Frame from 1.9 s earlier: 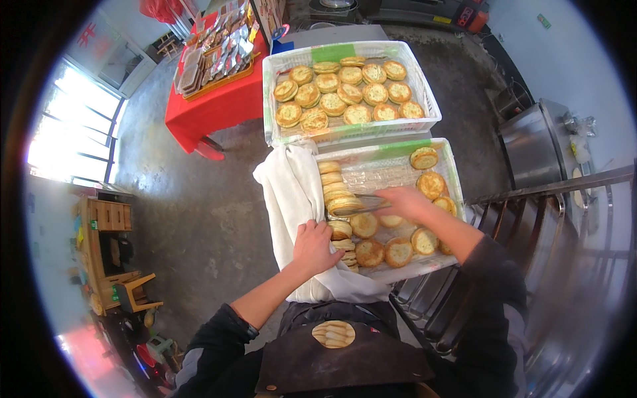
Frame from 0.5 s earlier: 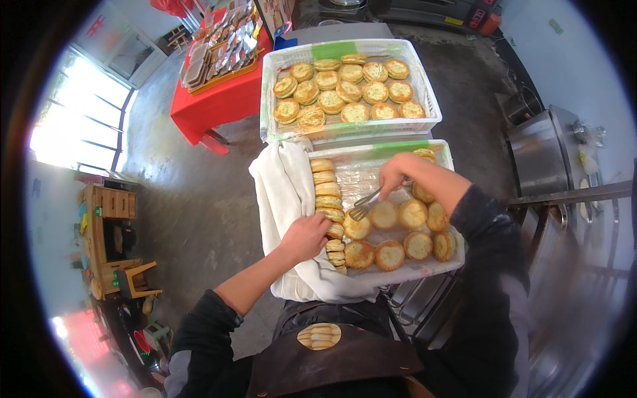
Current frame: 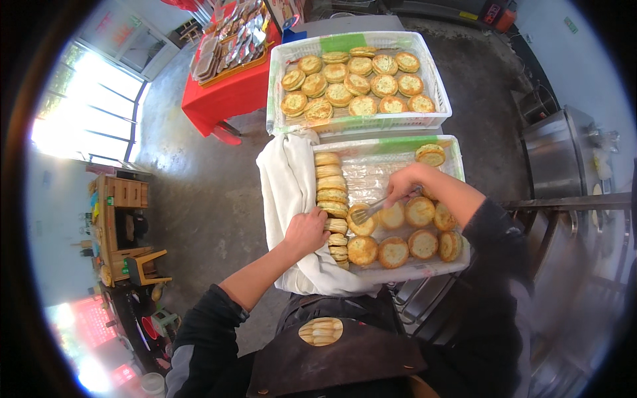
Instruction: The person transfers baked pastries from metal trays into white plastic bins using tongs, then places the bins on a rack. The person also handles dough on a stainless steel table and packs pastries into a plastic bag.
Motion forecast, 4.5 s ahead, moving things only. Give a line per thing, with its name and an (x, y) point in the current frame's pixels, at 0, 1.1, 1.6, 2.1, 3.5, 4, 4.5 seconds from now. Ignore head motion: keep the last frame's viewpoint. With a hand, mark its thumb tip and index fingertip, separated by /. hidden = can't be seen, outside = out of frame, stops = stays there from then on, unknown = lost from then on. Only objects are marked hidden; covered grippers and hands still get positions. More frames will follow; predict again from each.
metal tongs: (374, 208) (357, 206) (366, 218) (366, 168) (337, 175) (348, 174) (361, 244)
round golden pastry: (361, 220) (334, 212) (331, 217) (331, 217) hidden hidden hidden
left hand: (327, 233)/(321, 222) (332, 248)/(330, 226) (336, 254)/(332, 227) (334, 253)/(333, 229) (311, 236)/(311, 229) (321, 231)/(317, 229) (326, 228)/(318, 200)
right hand: (388, 210)/(400, 205) (381, 211)/(379, 196) (374, 229)/(379, 213) (365, 206)/(380, 198) (331, 194)/(347, 193) (335, 196)/(346, 195) (370, 240)/(348, 250)

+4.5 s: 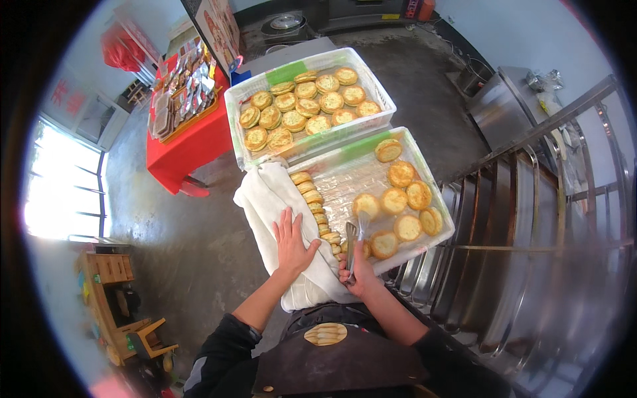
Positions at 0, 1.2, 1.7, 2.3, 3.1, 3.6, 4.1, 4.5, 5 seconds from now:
metal tongs: (352, 246) (354, 187) (377, 168) (403, 147) (356, 164) (408, 157) (404, 164) (397, 177) (380, 182)
round golden pastry: (366, 207) (333, 180) (325, 171) stops
round golden pastry: (388, 150) (388, 150) (388, 150) (389, 154) (328, 181) stops
round golden pastry: (360, 250) (360, 250) (360, 250) (356, 249) (353, 211) (341, 185) stops
round golden pastry: (384, 245) (384, 245) (384, 245) (384, 245) (384, 245) (384, 245) (384, 245) (367, 247) (361, 246)
round golden pastry: (401, 174) (401, 174) (401, 174) (401, 174) (401, 174) (401, 174) (396, 178) (375, 188) (369, 193)
left hand: (317, 241)/(302, 217) (312, 245)/(300, 221) (348, 210)/(344, 190) (359, 231)/(356, 218) (354, 216)/(348, 205) (344, 202)/(346, 189) (364, 223)/(360, 206) (371, 237)/(359, 221) (364, 244)/(361, 236)
right hand: (359, 240)/(343, 255) (366, 198)/(371, 189) (385, 163)/(381, 144) (418, 150)/(420, 139) (376, 161)/(373, 145) (424, 158)/(421, 142) (418, 164)/(419, 149) (411, 175)/(417, 163) (395, 179)/(407, 174)

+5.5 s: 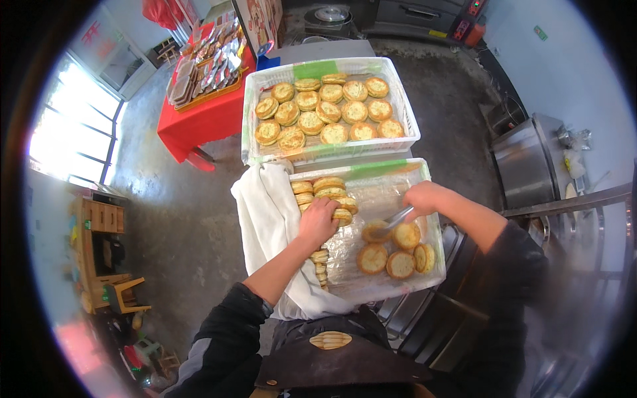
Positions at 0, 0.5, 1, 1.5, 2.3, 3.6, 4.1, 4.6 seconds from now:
metal tongs: (395, 220) (363, 222) (398, 182) (370, 189) (443, 241) (343, 225) (388, 210) (377, 218)
round golden pastry: (376, 232) (341, 229) stops
round golden pastry: (372, 259) (372, 259) (372, 259) (372, 259) (372, 259) (372, 259) (372, 259) (356, 294)
round golden pastry: (406, 235) (406, 235) (406, 235) (406, 235) (407, 234) (335, 242) (342, 239) (337, 240)
round golden pastry: (424, 258) (424, 258) (424, 258) (424, 258) (427, 258) (339, 252) (346, 252) (339, 253)
left hand: (336, 220)/(338, 208) (328, 231)/(327, 223) (336, 249)/(332, 240) (326, 251)/(326, 222) (396, 228)/(393, 214) (322, 243)/(324, 231) (339, 258)/(346, 246) (355, 279)/(353, 262)
right hand: (407, 224)/(411, 210) (376, 231)/(384, 217) (388, 201)/(401, 201) (351, 205)/(353, 203) (417, 265)/(428, 265) (353, 254)/(359, 244) (376, 242)/(380, 238) (387, 249)/(390, 241)

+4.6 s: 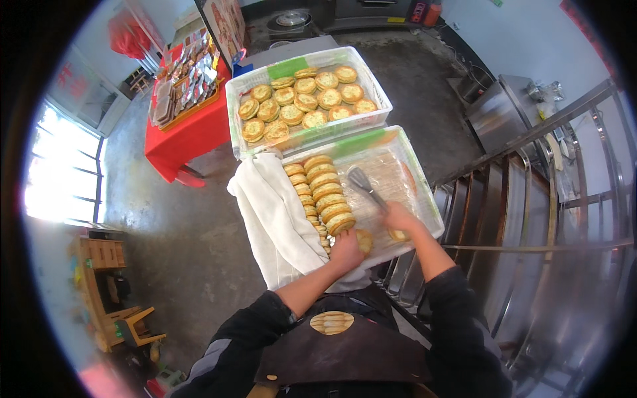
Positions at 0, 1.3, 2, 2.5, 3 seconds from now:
metal tongs: (368, 190) (376, 195) (376, 193) (394, 264) (409, 347)
round golden pastry: (362, 242) (343, 234) (342, 232) (342, 232) hidden
round golden pastry: (398, 233) (348, 245) (346, 241) (348, 254) hidden
left hand: (360, 250)/(354, 235) (343, 267)/(338, 264) (348, 272)/(346, 258) (349, 305)/(352, 290) (331, 331)/(328, 324)
right hand: (383, 217)/(385, 209) (353, 230)/(358, 227) (350, 220)/(353, 217) (361, 286)/(374, 276) (411, 361)/(415, 354)

